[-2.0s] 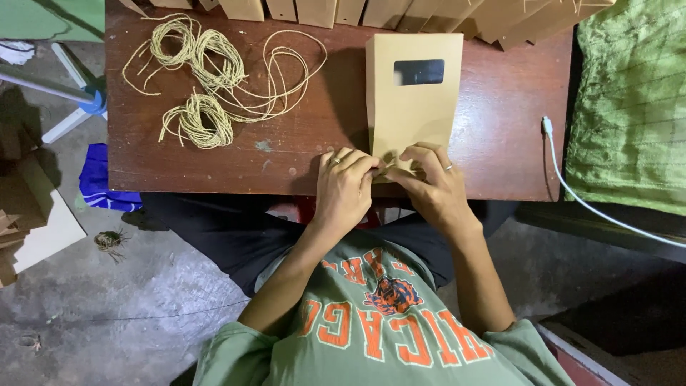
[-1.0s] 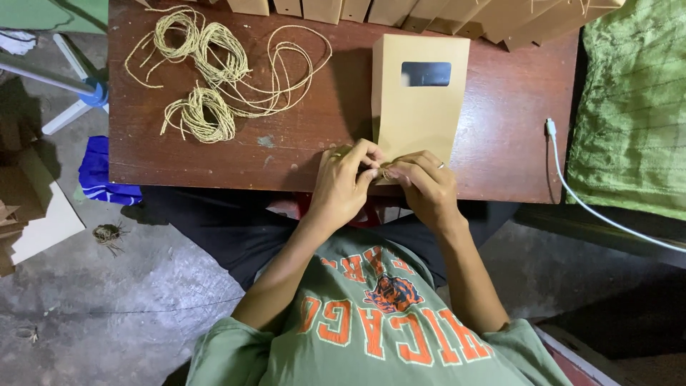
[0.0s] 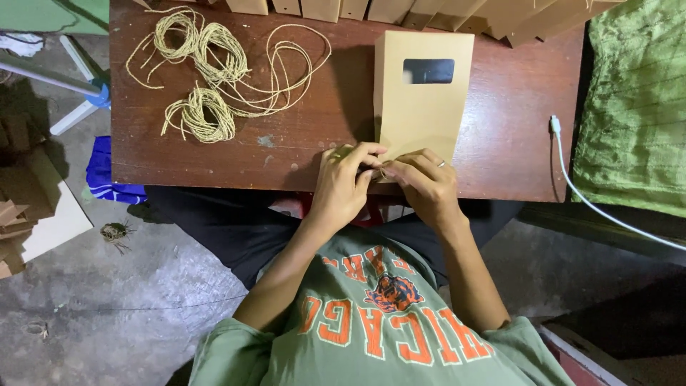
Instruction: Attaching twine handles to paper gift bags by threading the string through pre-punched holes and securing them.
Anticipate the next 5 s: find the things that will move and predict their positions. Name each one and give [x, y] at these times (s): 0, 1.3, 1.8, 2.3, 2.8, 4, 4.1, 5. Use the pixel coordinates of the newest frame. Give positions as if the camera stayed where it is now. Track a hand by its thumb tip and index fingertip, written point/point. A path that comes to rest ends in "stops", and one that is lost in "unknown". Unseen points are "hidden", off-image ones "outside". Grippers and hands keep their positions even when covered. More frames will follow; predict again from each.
left hand: [372, 174]/[386, 152] [376, 177]/[386, 159] [377, 173]/[388, 167] [382, 171]/[389, 168] [381, 170]/[389, 168] [378, 177]/[382, 177] stops

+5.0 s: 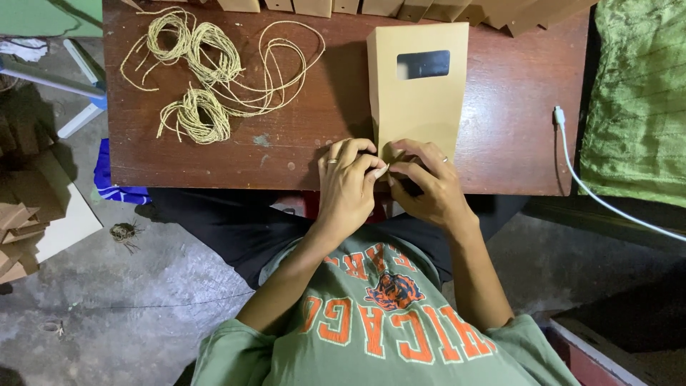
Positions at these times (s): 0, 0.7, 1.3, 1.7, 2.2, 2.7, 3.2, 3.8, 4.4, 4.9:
short twine handle piece: [387, 167] [392, 170] [396, 171] [398, 171] [402, 173] [405, 174] [400, 173] [399, 176] [406, 176] [405, 176]
left hand: [381, 171]/[382, 173] [385, 176]/[383, 174] [387, 177]/[384, 175] [387, 178]/[384, 175] [400, 177]/[396, 173] [399, 170]/[397, 171] [391, 183]/[393, 174] [386, 181]/[395, 181] [398, 183]/[398, 182] [396, 179]/[398, 183]
right hand: [391, 171]/[389, 167] [400, 173]/[399, 166] [409, 175]/[411, 170] [410, 172]/[413, 168] [407, 173]/[411, 169] [405, 176]/[412, 172] [410, 176]/[411, 174] [411, 179]/[411, 175] [420, 162]/[420, 167] [422, 169]/[420, 169]

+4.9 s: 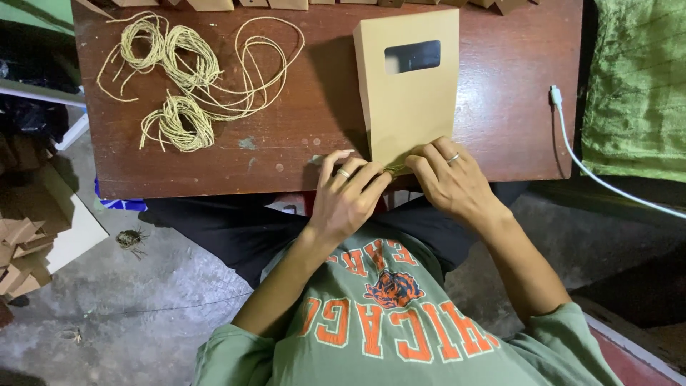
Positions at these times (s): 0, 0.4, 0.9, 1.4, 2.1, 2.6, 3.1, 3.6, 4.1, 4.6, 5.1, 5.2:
brown paper gift bag with window: [409, 93] [413, 92] [416, 94] [418, 94] [417, 94] [420, 94] [419, 94] [417, 95] [427, 95] stops
left hand: [386, 171]/[388, 176] [387, 174]/[386, 178] [389, 179]/[379, 185] [385, 184]/[379, 185] [380, 169]/[388, 164] [381, 170]/[387, 173] [377, 168]/[389, 169] [380, 168]/[389, 169] [385, 158]/[386, 161] stops
right hand: [413, 159]/[411, 159] [411, 164]/[407, 157] [405, 167]/[407, 165] [403, 161]/[407, 168] [405, 163]/[411, 175] [407, 163]/[413, 176] [412, 163]/[415, 179] [409, 168]/[416, 180] stops

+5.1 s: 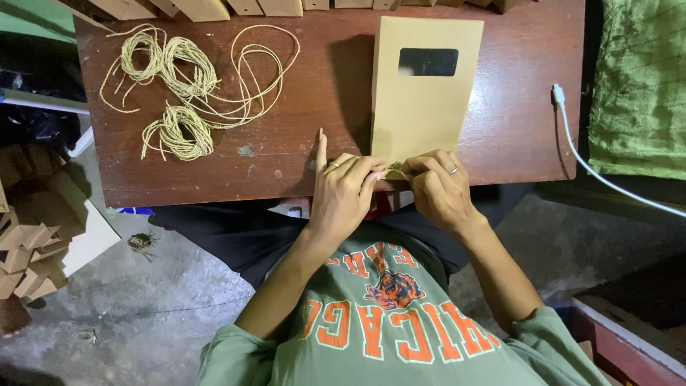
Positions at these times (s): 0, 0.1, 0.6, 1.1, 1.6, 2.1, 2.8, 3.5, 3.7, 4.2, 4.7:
short twine handle piece: [392, 168] [393, 169] [389, 170] [382, 168] [381, 169] [377, 168] [381, 168] [380, 167] [379, 166] [385, 164] [385, 162]
left hand: [381, 170]/[381, 163] [380, 170]/[383, 166] [380, 168]/[381, 169] [373, 172]/[384, 158] [378, 167]/[381, 162] [380, 161]/[374, 158] [391, 155]/[377, 154] [387, 151]/[377, 151] [380, 159]/[371, 157] [382, 171]/[378, 172] [382, 167]/[378, 169]
right hand: [407, 167]/[417, 185] [408, 166]/[418, 184] [395, 177]/[417, 187] [394, 176]/[413, 182] [395, 176]/[411, 181] [394, 174]/[414, 182] [396, 177]/[399, 175] [395, 175]/[394, 176] [396, 176]/[396, 178] [407, 146]/[400, 152] [395, 150]/[394, 154]

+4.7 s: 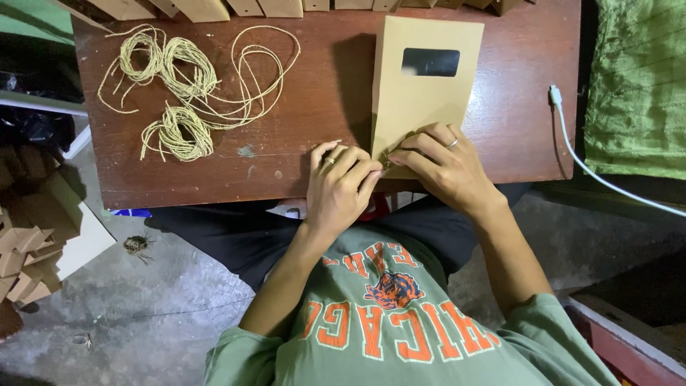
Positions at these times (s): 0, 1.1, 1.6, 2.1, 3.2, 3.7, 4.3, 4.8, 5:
right hand: [396, 150]/[394, 154] [410, 148]/[405, 147] [410, 149]/[405, 146] [399, 153]/[400, 152] [404, 150]/[407, 153] [407, 150]/[406, 150] [399, 158]/[396, 159] [402, 157]/[402, 159] [403, 153]/[402, 158]

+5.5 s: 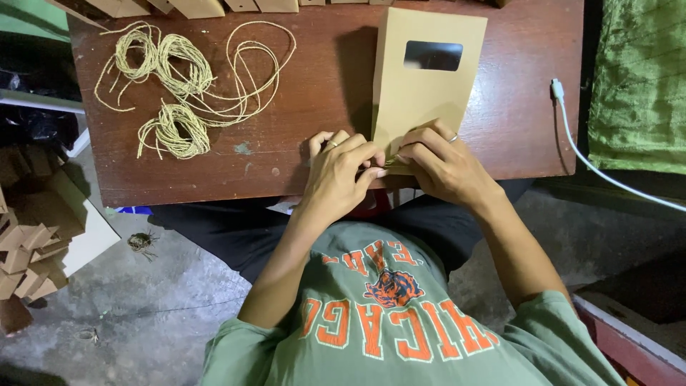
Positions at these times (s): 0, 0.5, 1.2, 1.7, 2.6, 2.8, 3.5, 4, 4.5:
brown paper gift bag with window: [426, 92] [428, 92] [428, 91] [428, 91] [413, 132] [405, 143] [387, 162] [400, 158] [398, 140]
short twine handle piece: [391, 161] [395, 161] [395, 159] [396, 159] [385, 181] [387, 193] [380, 192] [383, 171] [363, 121]
left hand: [381, 173]/[379, 167] [383, 171]/[382, 166] [384, 173]/[386, 160] [385, 172]/[386, 163] [393, 206]/[391, 218] [397, 217]/[391, 223] [378, 200]/[370, 187] [365, 193]/[359, 163] [358, 175]/[336, 118]
right hand: [402, 150]/[404, 152] [406, 153]/[407, 154] [411, 150]/[409, 147] [410, 146]/[412, 151] [408, 175]/[403, 178] [406, 179]/[406, 182] [445, 210]/[436, 183] [467, 191]/[442, 150] [386, 164]/[417, 102]

